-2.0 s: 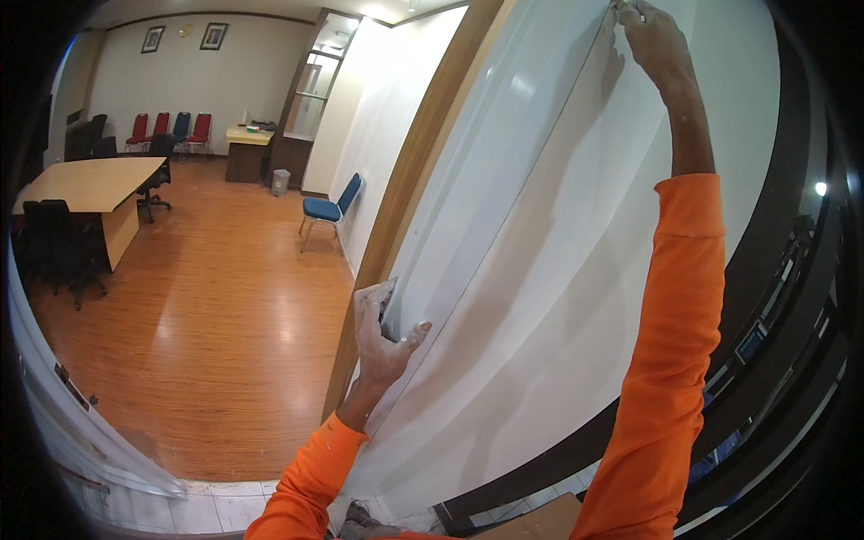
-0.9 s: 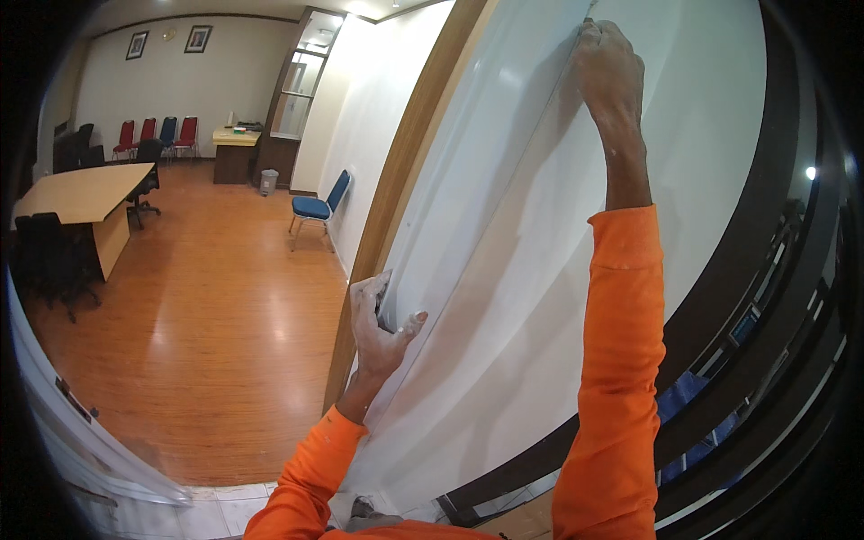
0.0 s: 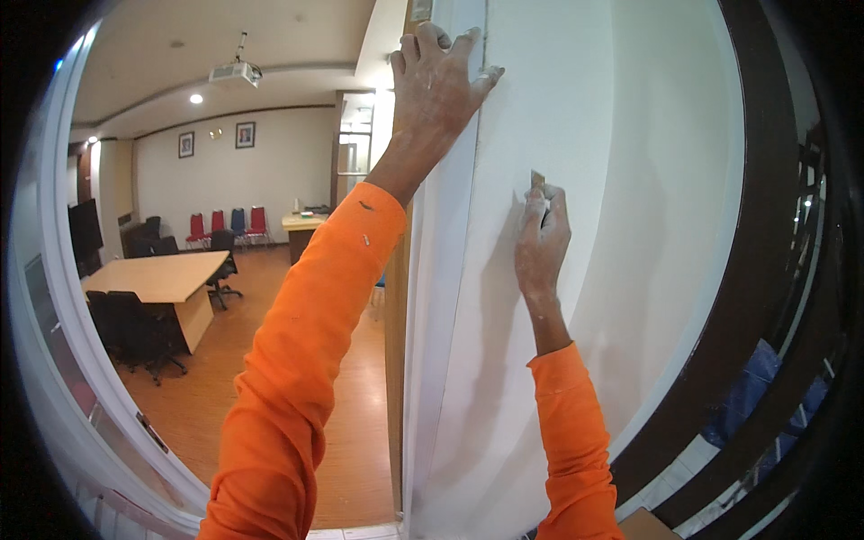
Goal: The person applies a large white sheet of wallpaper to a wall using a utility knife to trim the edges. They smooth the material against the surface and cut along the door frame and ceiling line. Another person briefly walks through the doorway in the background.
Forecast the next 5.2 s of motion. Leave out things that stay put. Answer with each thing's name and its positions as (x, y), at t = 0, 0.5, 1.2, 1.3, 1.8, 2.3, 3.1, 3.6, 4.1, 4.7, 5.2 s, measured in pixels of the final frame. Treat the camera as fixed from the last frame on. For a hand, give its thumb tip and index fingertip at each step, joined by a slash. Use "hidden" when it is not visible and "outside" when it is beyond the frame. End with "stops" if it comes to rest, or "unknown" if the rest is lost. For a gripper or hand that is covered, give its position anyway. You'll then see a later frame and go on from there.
utility knife: (543, 198) (515, 223) (509, 226) (510, 225) (510, 224) (505, 224) (507, 222) (508, 219) (514, 220) (518, 219) (523, 221)
left hand: (494, 74)/(474, 35) (481, 47)/(463, 34) (444, 52)/(432, 45) (455, 51)/(442, 35) (441, 54)/(432, 37) (457, 51)/(440, 42) (365, 140)/(335, 147) (360, 187)/(352, 171) (450, 51)/(431, 42) (422, 56)/(418, 47) (455, 57)/(453, 48)
right hand: (538, 193)/(531, 196) (507, 222)/(506, 216) (503, 225)/(503, 225) (504, 223)/(503, 225) (505, 224)/(502, 225) (499, 221)/(498, 223) (502, 221)/(499, 223) (502, 217)/(496, 221) (509, 216)/(501, 223) (515, 217)/(506, 226) (519, 221)/(514, 234)

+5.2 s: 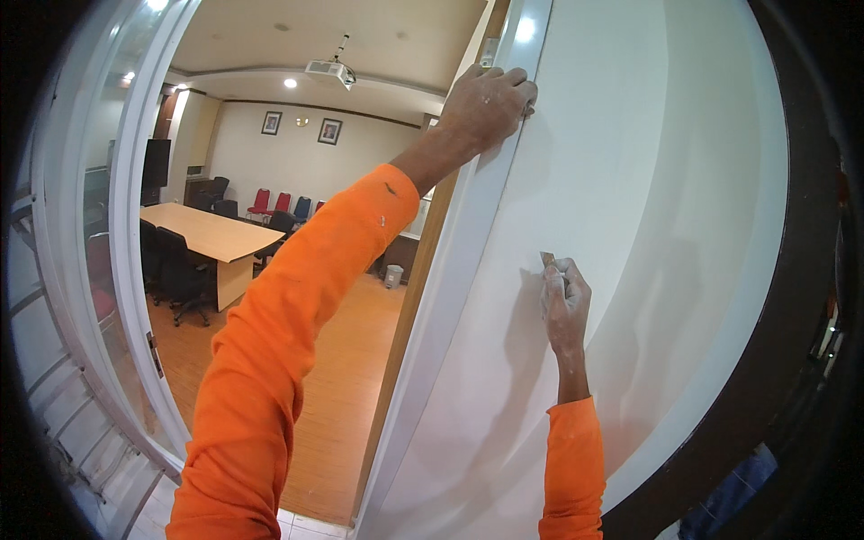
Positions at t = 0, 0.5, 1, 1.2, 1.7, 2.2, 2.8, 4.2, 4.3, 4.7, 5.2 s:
utility knife: (555, 271) (596, 214) (601, 55) (595, 13) outside outside outside outside outside outside outside
left hand: (526, 109)/(525, 100) (520, 125)/(515, 125) (357, 361)/(351, 348) (349, 427)/(344, 423) (336, 501)/(329, 504) (337, 506)/(329, 506) (334, 509)/(327, 506) (328, 512)/(321, 505) stops
right hand: (551, 271)/(544, 282) (598, 213)/(587, 209) (591, 50)/(599, 50) (585, 10)/(596, 12) outside outside outside outside outside outside/(630, 1) outside/(626, 3)

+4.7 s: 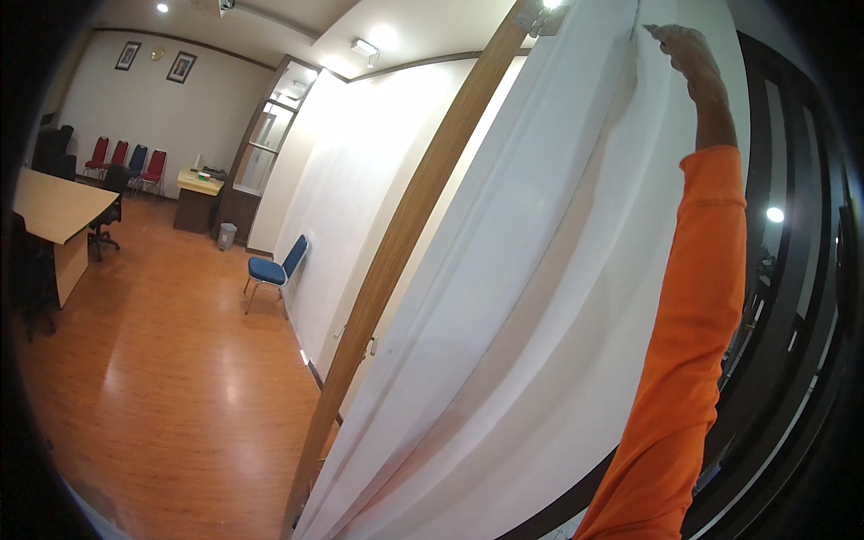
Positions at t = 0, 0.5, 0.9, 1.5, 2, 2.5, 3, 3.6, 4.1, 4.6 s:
utility knife: (655, 31) (640, 18) (643, 30) (653, 24) (646, 30) (647, 26) (642, 35) (641, 35) (659, 43) (643, 41)
right hand: (649, 24)/(652, 31) (637, 14)/(640, 27) (642, 27)/(639, 31) (648, 20)/(654, 25) (644, 28)/(639, 21) (648, 30)/(645, 24) (638, 33)/(641, 31) (636, 30)/(631, 27) (646, 35)/(653, 40) (637, 39)/(634, 36)

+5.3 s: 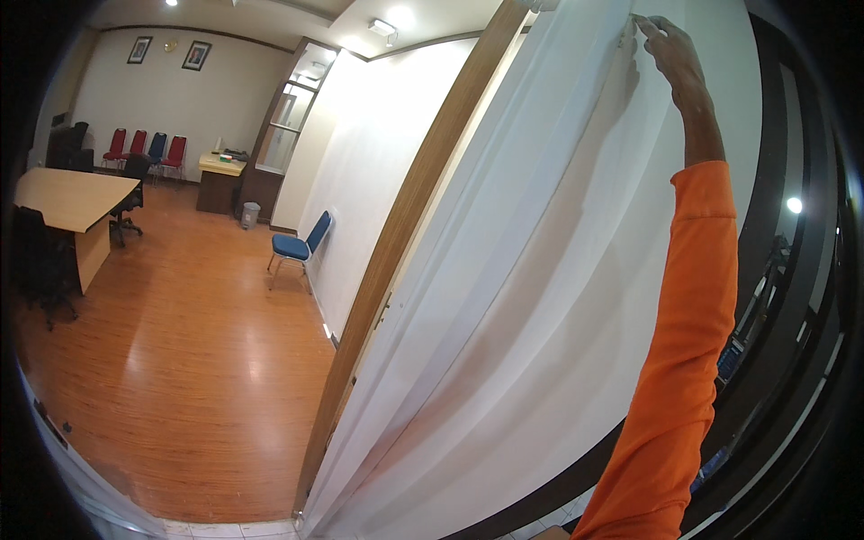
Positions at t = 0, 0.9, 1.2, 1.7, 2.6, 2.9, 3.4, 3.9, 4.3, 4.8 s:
utility knife: (647, 24) (643, 46) (631, 66) (627, 38) hidden hidden hidden (663, 102) (653, 195) (654, 178)
left hand: outside/(272, 536) outside outside outside (275, 425)/(271, 417) (289, 399)/(284, 381) (354, 418)/(348, 384) (547, 101)/(540, 66) (589, 60)/(583, 44) (340, 105)/(342, 79)
right hand: (640, 20)/(644, 19) (637, 42)/(638, 41) (631, 58)/(636, 59) (622, 37)/(628, 44) (635, 56)/(641, 54) (603, 36)/(610, 41) (607, 51)/(615, 61) (648, 82)/(646, 88) (650, 184)/(643, 182) (658, 191)/(644, 188)

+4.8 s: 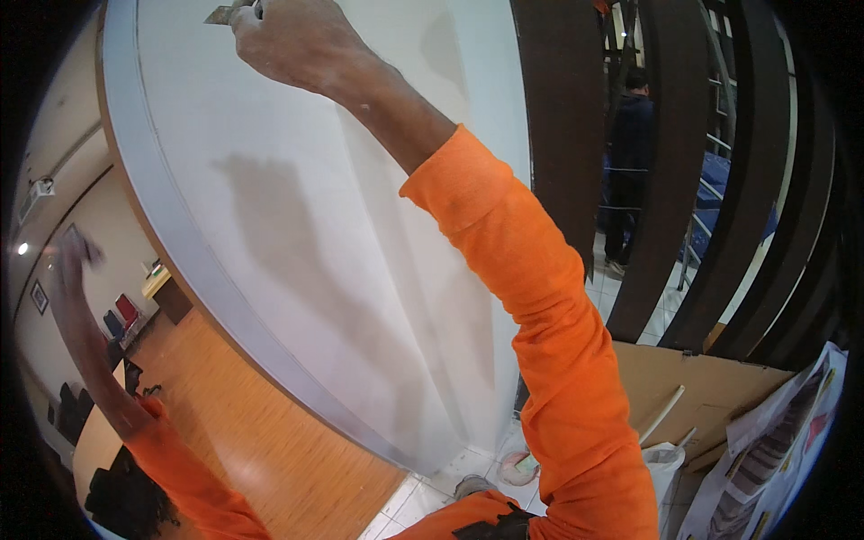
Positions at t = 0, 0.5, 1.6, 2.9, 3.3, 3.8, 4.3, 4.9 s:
utility knife: (232, 13) (168, 40) (177, 7) (187, 22) outside (177, 12) (190, 14) (192, 3)
left hand: (78, 252)/(75, 234) (347, 476)/(355, 478) (401, 484)/(397, 486) (358, 444)/(357, 441) (307, 413)/(299, 404) (322, 361)/(272, 350) (320, 348)/(280, 349) (319, 345)/(280, 345)
right hand: (239, 17)/(248, 22) (170, 42)/(185, 41) (169, 13)/(191, 7) (177, 20)/(197, 11) outside (164, 21)/(185, 12) (178, 21)/(196, 8) (183, 8)/outside

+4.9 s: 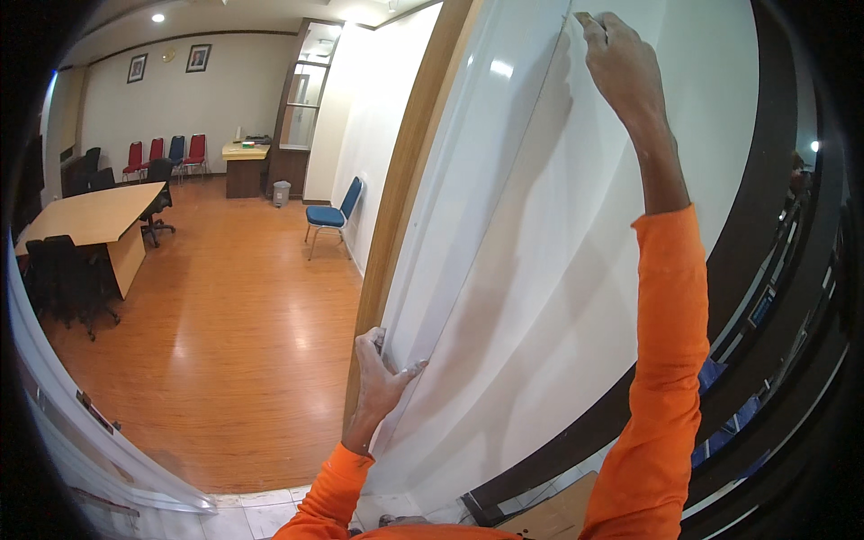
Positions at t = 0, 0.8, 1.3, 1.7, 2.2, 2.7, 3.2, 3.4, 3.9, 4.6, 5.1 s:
utility knife: (593, 26) (582, 29) (579, 54) (613, 75) (577, 141) (582, 146) (576, 133) (568, 82) (556, 40) (575, 40) (602, 48)
left hand: (423, 362)/(383, 334) (421, 361)/(384, 337) (424, 362)/(386, 335) (417, 257)/(387, 206) (538, 36)/(533, 16) (538, 24)/(525, 13) (497, 139)/(482, 126) (502, 91)/(479, 52) (509, 115)/(461, 102) (512, 124)/(464, 94) (505, 122)/(459, 88)
right hand: (593, 25)/(595, 29) (580, 27)/(583, 38) (583, 50)/(582, 55) (615, 74)/(603, 77) (574, 142)/(571, 135) (577, 147)/(571, 140) (573, 132)/(571, 127) (569, 83)/(563, 79) (559, 39)/(557, 40) (574, 35)/(570, 33) (596, 41)/(585, 45)

